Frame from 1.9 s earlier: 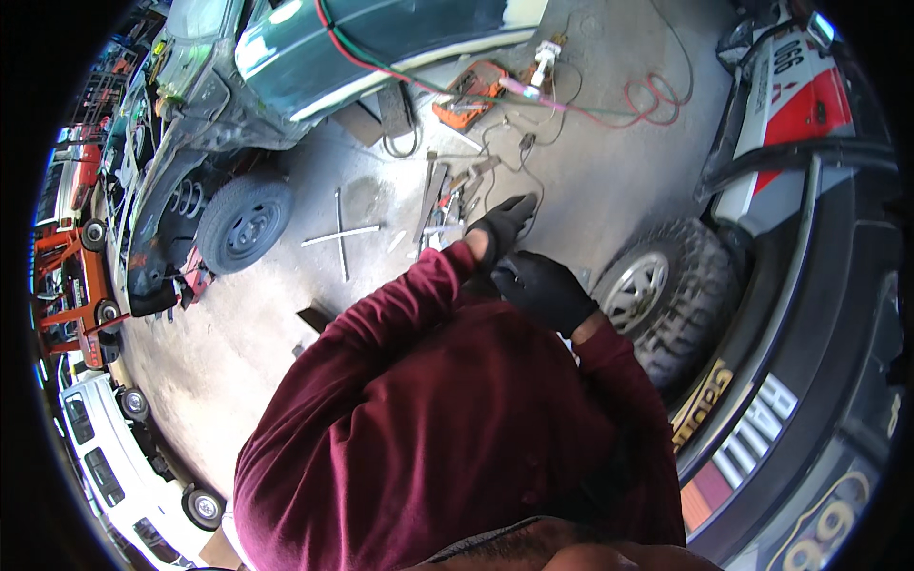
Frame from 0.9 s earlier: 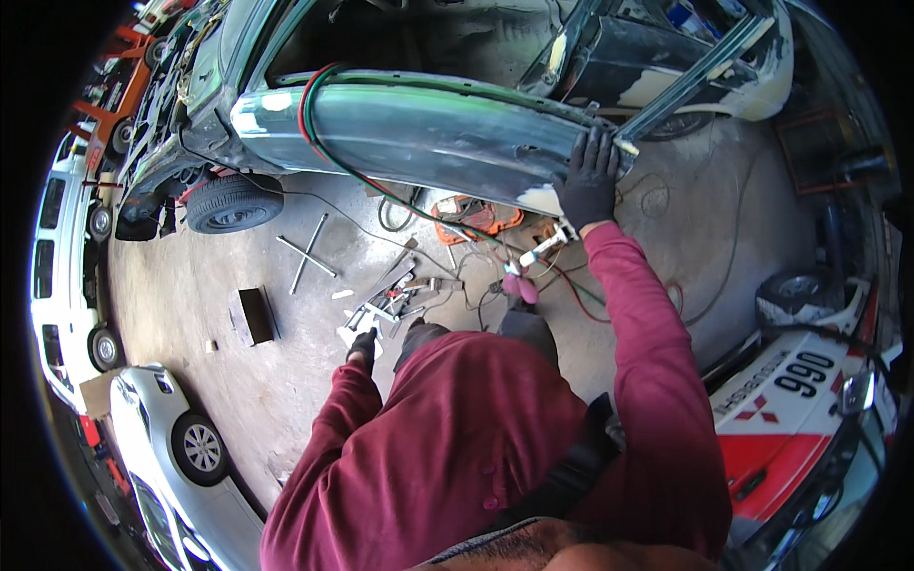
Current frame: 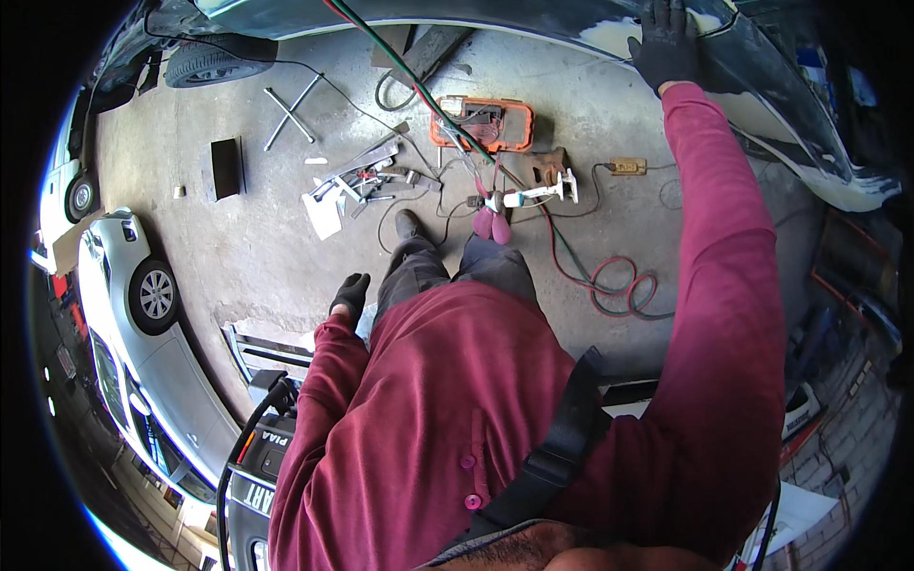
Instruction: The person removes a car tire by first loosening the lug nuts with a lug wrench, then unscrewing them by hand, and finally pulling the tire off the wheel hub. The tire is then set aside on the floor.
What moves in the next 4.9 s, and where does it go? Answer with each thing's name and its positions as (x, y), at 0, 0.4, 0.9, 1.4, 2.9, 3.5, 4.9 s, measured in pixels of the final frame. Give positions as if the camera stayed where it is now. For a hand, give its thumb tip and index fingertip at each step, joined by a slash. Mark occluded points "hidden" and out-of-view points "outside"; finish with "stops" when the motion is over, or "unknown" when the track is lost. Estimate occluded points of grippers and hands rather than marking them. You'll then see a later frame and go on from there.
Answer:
pink-bladed clip fan: (511, 204) (511, 204) (511, 204) (509, 206) (532, 140) (520, 127) (547, 136)
dark green car door: (528, 14) (499, 2) (499, 2) hidden hidden hidden hidden
left hand: (366, 273)/(362, 273) (382, 230)/(373, 224) unknown
right hand: (632, 42)/(654, 3) (590, 130)/(607, 101) (554, 247)/(578, 220) (563, 179)/(586, 171) (581, 143)/(585, 150) (549, 147)/(552, 120) (557, 151)/(558, 140)

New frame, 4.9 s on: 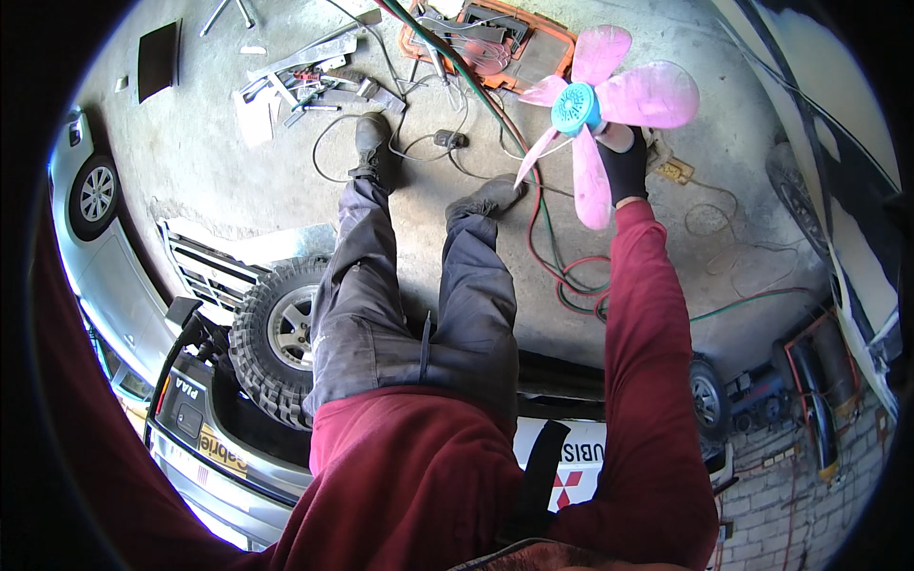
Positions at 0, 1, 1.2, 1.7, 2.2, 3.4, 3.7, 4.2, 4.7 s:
pink-bladed clip fan: (593, 111) (568, 103) stops
left hand: outside (368, 135)/(367, 122) (435, 199)/(438, 198) (496, 191)/(499, 193) (490, 173)/(496, 171) (472, 119)/(470, 115) (370, 78)/(376, 76) (444, 204)/(444, 187) (470, 247)/(476, 209)
right hand: (594, 128)/(602, 113) (522, 207)/(532, 183) (536, 178)/(543, 153) (537, 189)/(544, 176) (525, 185)/(526, 180) (518, 184)/(518, 177) (536, 186)/(534, 178) (552, 219)/(557, 209) (652, 198)/(659, 202)

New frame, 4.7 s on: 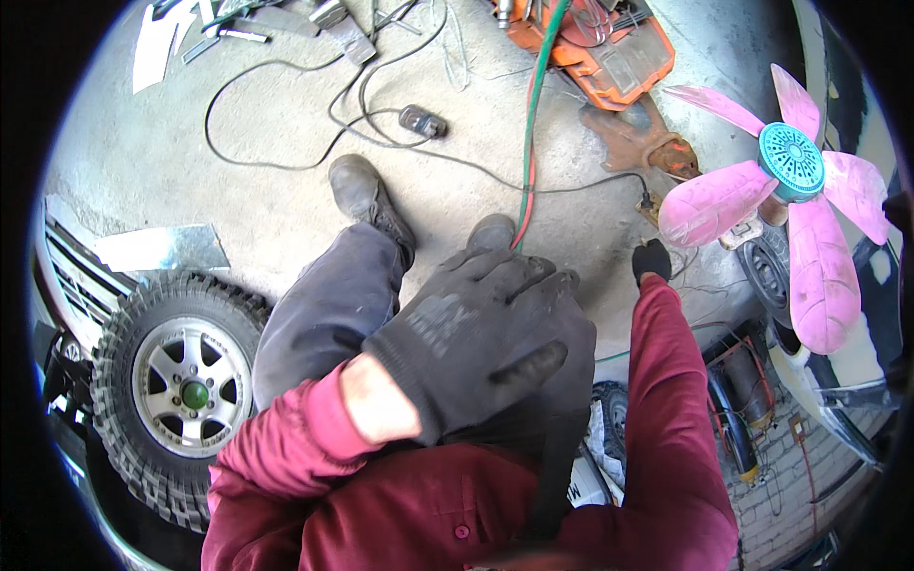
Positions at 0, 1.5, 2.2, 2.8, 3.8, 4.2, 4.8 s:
left hand: (546, 354)/(564, 278) (359, 82)/(346, 41) (385, 72)/(370, 31) (390, 66)/(378, 27) (404, 54)/(391, 18) (392, 52)/(383, 18) (408, 57)/(394, 19)
right hand: (642, 246)/(645, 250) (658, 214)/(660, 211) (653, 205)/(658, 202) (631, 168)/(633, 173) (662, 203)/(666, 200) (652, 211)/(650, 215) (650, 197)/(649, 203)

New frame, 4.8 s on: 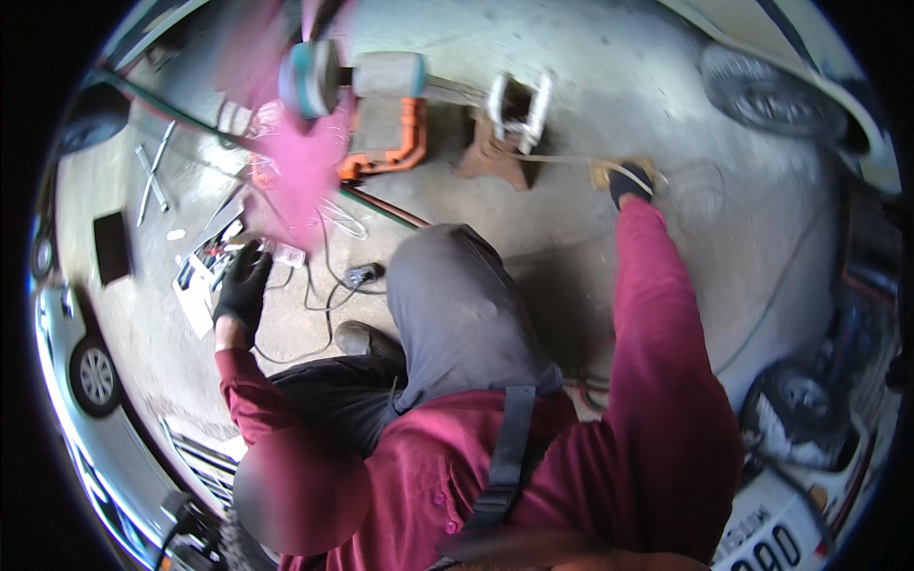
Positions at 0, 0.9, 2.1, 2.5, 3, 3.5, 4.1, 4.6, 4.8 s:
left hand: (267, 257)/(259, 242) (314, 266)/(316, 252) (220, 505)/(231, 495) (182, 486)/(194, 481) (125, 410)/(139, 411) (62, 340)/(69, 328) (55, 279)/(62, 267) unknown
right hand: (612, 169)/(621, 174) (589, 294)/(579, 284) (205, 399)/(227, 341) (99, 337)/(114, 303) (82, 335)/(96, 315) unknown

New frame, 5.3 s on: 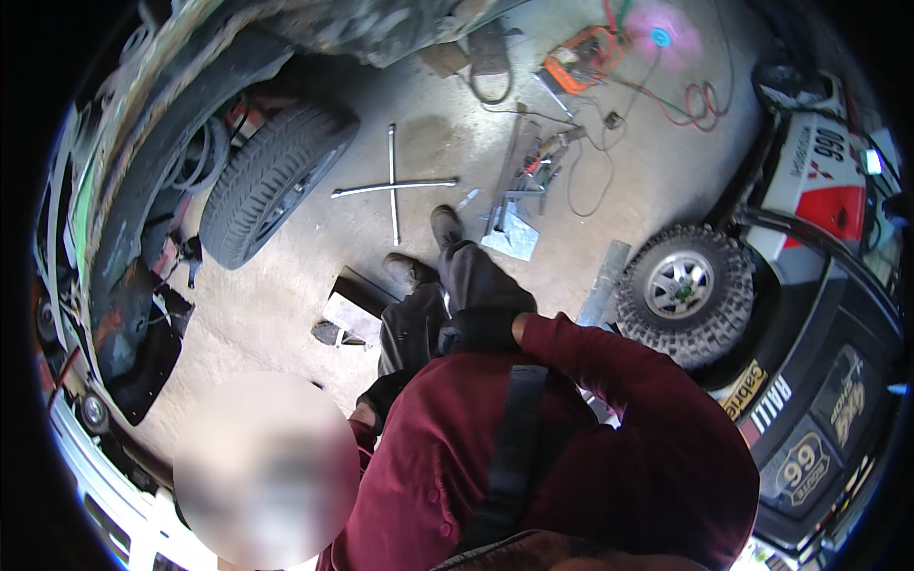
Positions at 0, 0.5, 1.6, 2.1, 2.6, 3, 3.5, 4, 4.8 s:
cross lug wrench: (393, 186) (393, 186) (384, 193) (381, 181) (370, 223) (375, 227) (390, 263) (376, 269) (357, 262)
right hand: (449, 352)/(446, 352) (407, 180)/(405, 173) (389, 196)/(395, 196) (386, 175)/(400, 180) (381, 210)/(387, 218) (391, 213)/(393, 216) (398, 247)/(398, 239) (375, 243)/(382, 248) (358, 228)/(358, 229)

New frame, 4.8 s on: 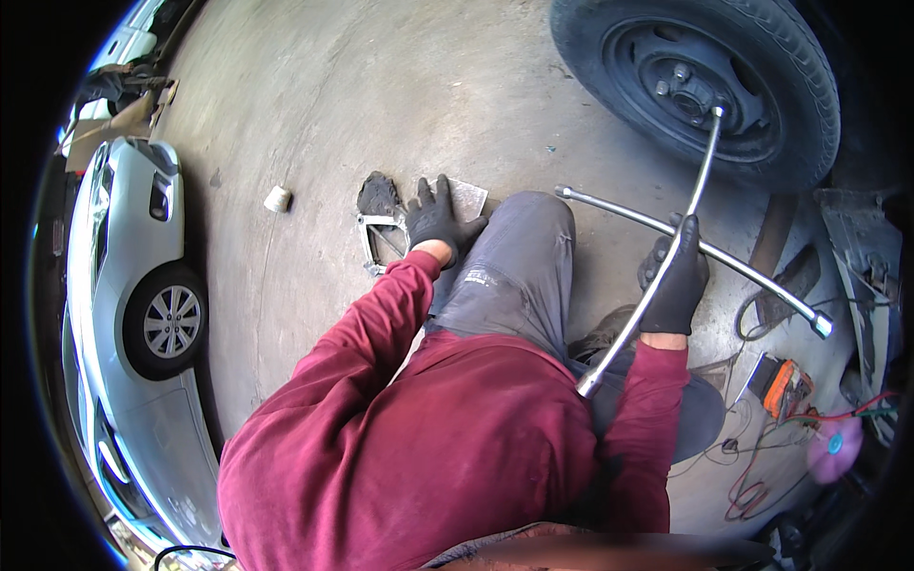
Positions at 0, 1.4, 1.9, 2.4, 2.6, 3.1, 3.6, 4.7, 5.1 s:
cross lug wrench: (683, 236) (646, 258) (616, 253) stops
steel I-beam stool: (457, 211) (417, 248) (423, 242) stops
left hand: (485, 219)/(439, 175) (423, 169)/(387, 148) (419, 166)/(395, 153) (418, 166)/(398, 159) stops
right hand: (693, 221)/(671, 220) (647, 246)/(639, 258) (668, 210)/(657, 208) (724, 113)/(708, 116) (725, 107)/(709, 114) (723, 108)/(716, 126) stops

